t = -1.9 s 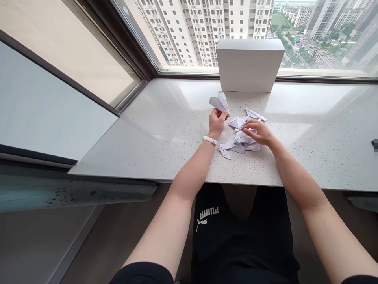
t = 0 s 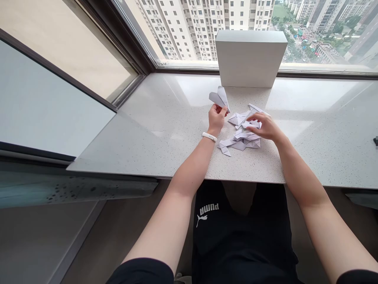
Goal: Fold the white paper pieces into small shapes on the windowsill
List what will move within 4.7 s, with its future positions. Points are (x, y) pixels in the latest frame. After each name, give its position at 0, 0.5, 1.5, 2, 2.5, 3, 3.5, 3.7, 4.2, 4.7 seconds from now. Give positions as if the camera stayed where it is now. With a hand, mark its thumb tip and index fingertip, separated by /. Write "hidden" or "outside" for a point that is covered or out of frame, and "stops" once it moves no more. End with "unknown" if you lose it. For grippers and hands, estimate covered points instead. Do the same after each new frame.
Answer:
white paper airplane: (220, 99) (220, 99) (220, 99) (221, 99) (236, 101) (246, 110) stops
white paper airplane: (247, 136) (247, 136) (236, 136) (241, 124) (250, 115) (252, 113) (253, 113) (252, 112) (249, 108) (250, 108)
left hand: (229, 104)/(224, 107) (230, 104)/(224, 106) (228, 105)/(224, 107) (229, 104)/(225, 107) (243, 111)/(238, 112) (252, 123)/(250, 119) (251, 122)/(251, 122) (252, 121)/(250, 121) (251, 117)/(248, 117) (249, 113)/(245, 122)
right hand: (246, 128)/(244, 123) (242, 128)/(238, 126) (238, 141)/(240, 139) (243, 125)/(243, 123) (254, 111)/(254, 109) (255, 107)/(257, 109) (256, 107)/(257, 108) (255, 108)/(257, 106) (247, 112)/(246, 113) (245, 114)/(244, 116)

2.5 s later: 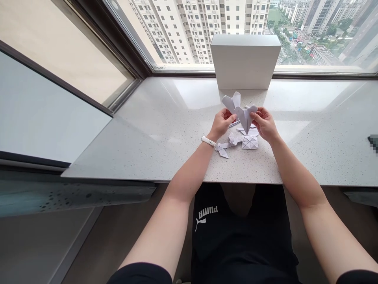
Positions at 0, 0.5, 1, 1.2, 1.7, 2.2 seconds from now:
white paper airplane: (232, 103) (242, 112) stops
white paper airplane: (246, 118) (248, 115) (249, 115) (248, 114) (245, 110) (246, 110)
left hand: (240, 113)/(235, 114) (249, 125)/(247, 121) (248, 124)/(247, 123) (248, 123)/(247, 122) (248, 119)/(245, 119) (246, 115)/(242, 124)
right hand: (251, 113)/(251, 111) (251, 109)/(254, 111) (252, 109)/(254, 110) (251, 110)/(254, 107) (244, 114)/(243, 115) (242, 116)/(241, 118)

